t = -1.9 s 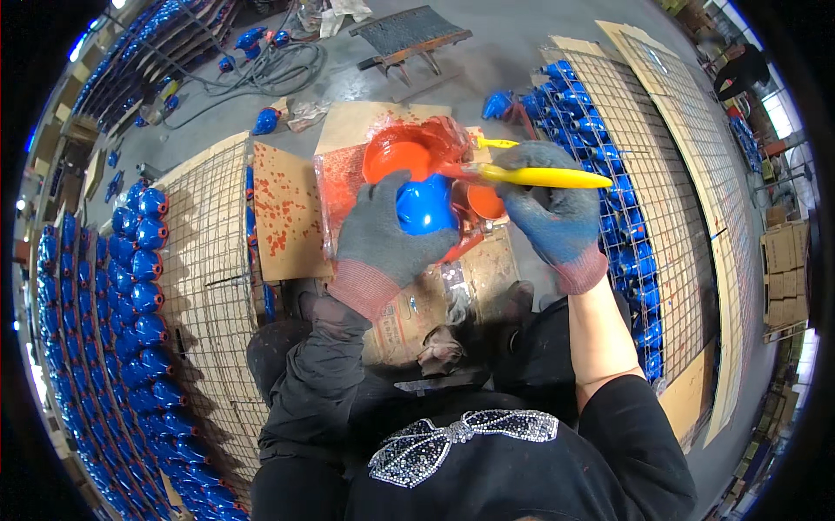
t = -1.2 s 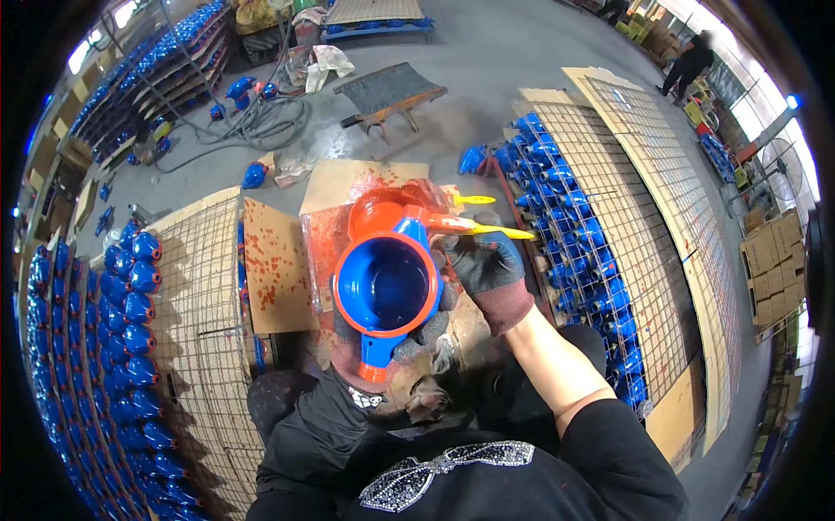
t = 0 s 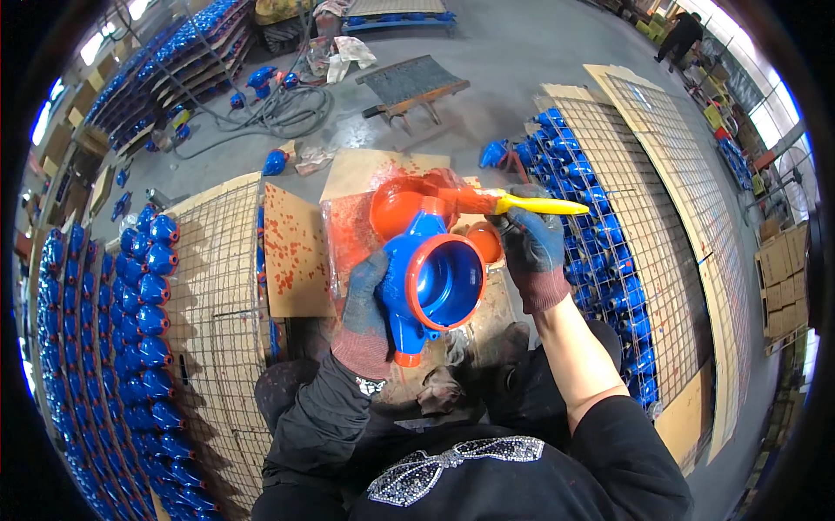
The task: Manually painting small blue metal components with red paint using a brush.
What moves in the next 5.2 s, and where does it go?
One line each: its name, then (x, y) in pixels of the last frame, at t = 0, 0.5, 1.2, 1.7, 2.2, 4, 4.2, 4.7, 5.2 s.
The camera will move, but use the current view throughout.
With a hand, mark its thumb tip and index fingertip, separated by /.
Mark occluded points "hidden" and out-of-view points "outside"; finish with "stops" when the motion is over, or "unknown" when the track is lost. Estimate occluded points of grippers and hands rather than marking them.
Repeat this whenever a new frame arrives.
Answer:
yellow-handled paint brush: (511, 203) (498, 217) (400, 447) (367, 469) (340, 259) (591, 317) (630, 313) (592, 344) (540, 318)
blue metal valve housing: (428, 281) (389, 253) (286, 286) (196, 402) outside hidden hidden hidden hidden
left hand: (371, 249)/(415, 240) (334, 233)/(409, 229) (239, 297)/(277, 263) (175, 426)/(189, 382) outside (183, 409)/(171, 396) (204, 396)/(195, 375) (479, 394)/(481, 357) (530, 356)/(524, 380)
right hand: (505, 215)/(509, 194) (486, 231)/(483, 214) (395, 442)/(370, 449) (365, 457)/(337, 471) (360, 257)/(339, 249) (589, 321)/(593, 315) (617, 317)/(626, 302) (573, 353)/(575, 341) (626, 327)/(628, 309)

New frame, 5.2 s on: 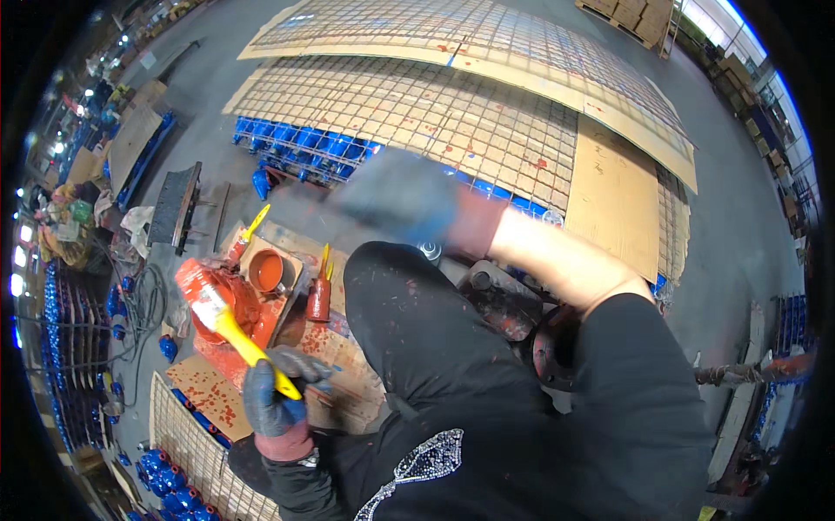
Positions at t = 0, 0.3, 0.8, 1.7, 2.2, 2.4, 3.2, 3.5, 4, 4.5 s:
yellow-handled paint brush: (235, 333) (201, 358) (206, 383) (210, 393) (207, 400) (207, 405) (209, 411) (207, 402) (202, 394) (339, 295)
blue metal valve housing: hidden hidden (497, 60) (479, 87) (460, 115) stops
blue metal valve housing: hidden hidden (526, 73) (518, 93) (503, 128) stops
blue metal valve housing: hidden hidden hidden hidden hidden hidden (548, 83) (550, 110) (541, 144) (541, 144)
blue metal valve housing: hidden hidden hidden hidden hidden hidden hidden (585, 125) (577, 170) (577, 170)
left hand: (256, 363)/(291, 374) (215, 372)/(238, 372) (215, 389)/(233, 388) (224, 399)/(239, 397) (219, 407)/(235, 406) (218, 411)/(233, 410) (219, 418)/(233, 412) (218, 409)/(232, 405) (215, 401)/(233, 398) (373, 355)/(386, 368)
right hand: (366, 224)/(343, 213) (518, 114)/(519, 97) (538, 85)/(550, 87) (493, 116)/(489, 107) (549, 134)/(547, 118) (574, 126)/(580, 115) (559, 94)/(564, 89) (555, 143)/(553, 134) (529, 135)/(518, 117) (339, 353)/(310, 345)

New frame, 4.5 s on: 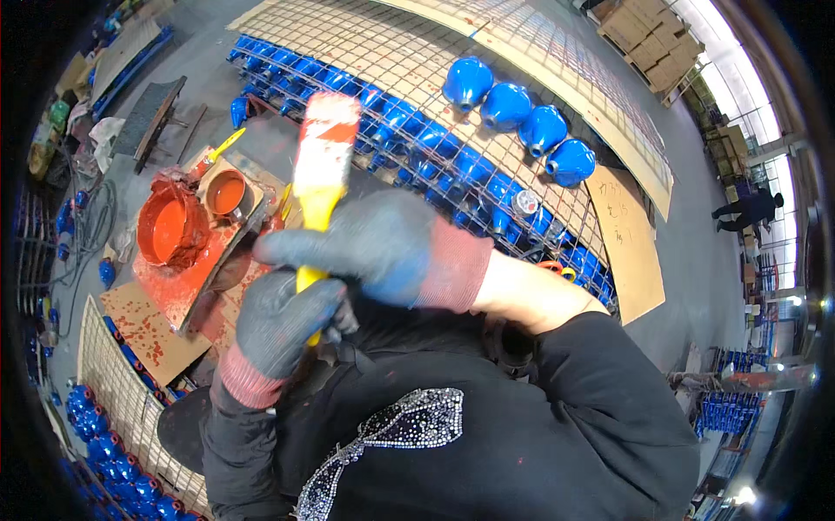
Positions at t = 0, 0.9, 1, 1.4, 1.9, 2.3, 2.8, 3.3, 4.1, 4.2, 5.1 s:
yellow-handled paint brush: (317, 208) (445, 56) (370, 64) (161, 180) (152, 215) (168, 220) (134, 197) (139, 202) (165, 223) (168, 218) (156, 231)
blue metal valve housing: (467, 82) (386, 124) (303, 188) (145, 293) (75, 358) (77, 357) (121, 307) (148, 285) (133, 323) (131, 327) (170, 298)
left hand: (339, 286)/(348, 304) (199, 251)/(219, 251) (188, 242)/(209, 236) (111, 311)/(135, 257) (68, 397)/(62, 335) (68, 397)/(67, 349) (144, 302)/(112, 305) (186, 292)/(124, 281) (111, 345)/(140, 286) (111, 350)/(140, 287) (200, 315)/(148, 289)
right hand: (301, 275)/(272, 259) (414, 81)/(411, 61) (345, 113)/(339, 81) (162, 206)/(142, 190) (158, 231)/(154, 221) (175, 233)/(171, 224) (133, 219)/(126, 185) (140, 234)/(124, 200) (177, 237)/(169, 207) (181, 229)/(172, 203) (160, 258)/(145, 241)

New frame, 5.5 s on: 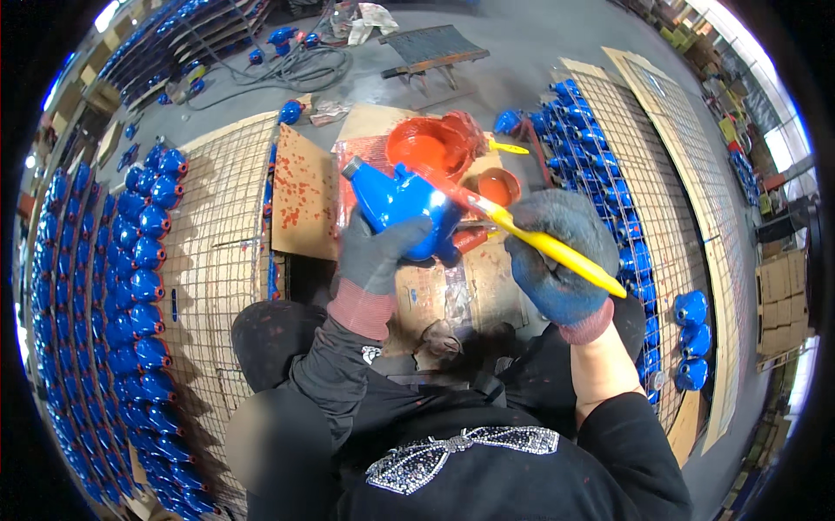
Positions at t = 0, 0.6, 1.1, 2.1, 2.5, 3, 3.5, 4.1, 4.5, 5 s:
yellow-handled paint brush: (522, 232) (537, 218) (521, 199) (480, 171) (433, 154) (510, 151) (511, 196) (529, 193) (508, 183) (499, 191)
blue metal valve housing: (404, 208) (385, 207) (433, 228) (409, 227) (366, 199) (407, 210) (438, 229) (450, 252) (440, 248) (322, 233)
left hand: (427, 219)/(407, 190) (328, 190)/(378, 174) (437, 257)/(416, 202) (330, 207)/(403, 194) (290, 179)/(343, 150) (425, 228)/(378, 184) (451, 257)/(420, 205) (407, 211)/(443, 207) (383, 209)/(449, 211) (259, 226)/(328, 193)
right hand: (515, 239)/(520, 219) (527, 226)/(536, 210) (512, 210)/(514, 190) (478, 181)/(479, 165) (434, 171)/(433, 160) (500, 162)/(500, 136) (504, 207)/(505, 187) (535, 206)/(531, 189) (513, 191)/(504, 172) (499, 197)/(499, 185)

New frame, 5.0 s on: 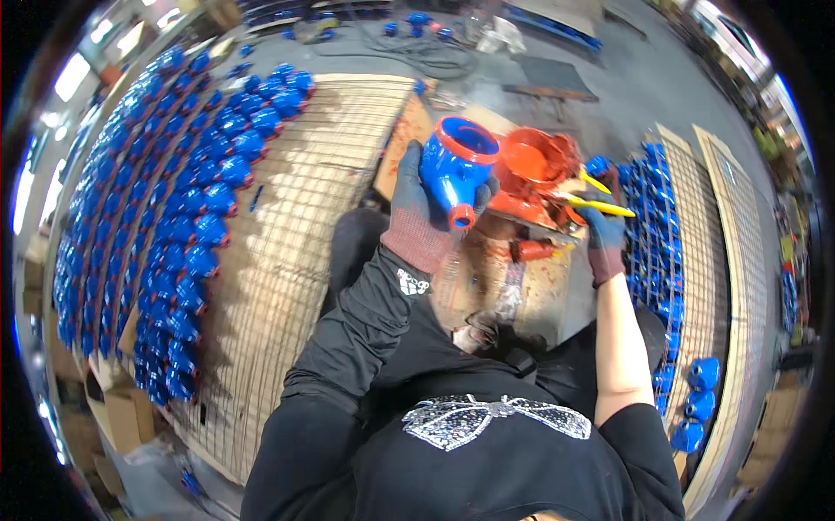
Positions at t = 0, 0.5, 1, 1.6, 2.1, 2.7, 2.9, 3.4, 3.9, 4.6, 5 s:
yellow-handled paint brush: (584, 203) (448, 273) (331, 364) (452, 105) (531, 103) (604, 196) (666, 248) (701, 366) (725, 345) (581, 158) (532, 159)
blue metal valve housing: (458, 168) (291, 209) (234, 270) (185, 423) (187, 389) hidden hidden hidden hidden hidden hidden
blue metal valve housing: (703, 374) (703, 374) (703, 374) (703, 374) (703, 374) (703, 374) (703, 374) (703, 374) (701, 345) (522, 119) (470, 83)
left hand: (414, 140)/(472, 143) (243, 213)/(288, 186) (193, 288)/(227, 247) (187, 420)/(171, 411) (195, 392)/(179, 395) (187, 290)/(180, 277) (251, 218)/(247, 201) (515, 132)/(520, 114) (579, 187)/(583, 178) (468, 96)/(527, 113) (418, 70)/(461, 73)
right hand: (583, 208)/(585, 199) (435, 275)/(434, 273) (343, 371)/(315, 367) (458, 112)/(445, 96) (536, 110)/(529, 94) (596, 197)/(602, 183) (661, 253)/(667, 241) (691, 370)/(696, 357) (706, 347)/(716, 336) (577, 164)/(580, 150) (526, 167)/(528, 161)

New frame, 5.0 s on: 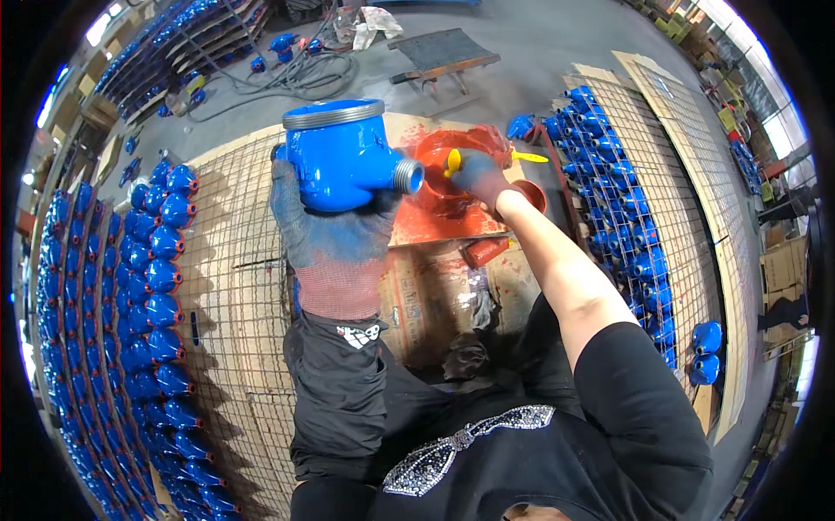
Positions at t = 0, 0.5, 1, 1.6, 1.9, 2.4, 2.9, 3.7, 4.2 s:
yellow-handled paint brush: (453, 164) (519, 165) (618, 200) (599, 213) (585, 215) (588, 186) (622, 211) (594, 247) (603, 228)
blue metal valve housing: (342, 159) (422, 179) (523, 229) (491, 208) (482, 224) (503, 234) (540, 260) (487, 226) (458, 221)
left hand: (266, 169)/(329, 127) (410, 167)/(408, 159) (509, 260)/(516, 203) (478, 190)/(477, 180) (422, 196)/(487, 204) (508, 253)/(470, 192) (510, 279)/(547, 240) (461, 203)/(475, 193) (404, 195)/(464, 192)
right hand: (449, 176)/(448, 167) (506, 177)/(505, 161) (594, 208)/(604, 181) (589, 226)/(607, 209) (570, 219)/(577, 211) (581, 193)/(586, 172) (601, 224)/(609, 196) (590, 260)/(605, 248) (589, 240)/(609, 224)

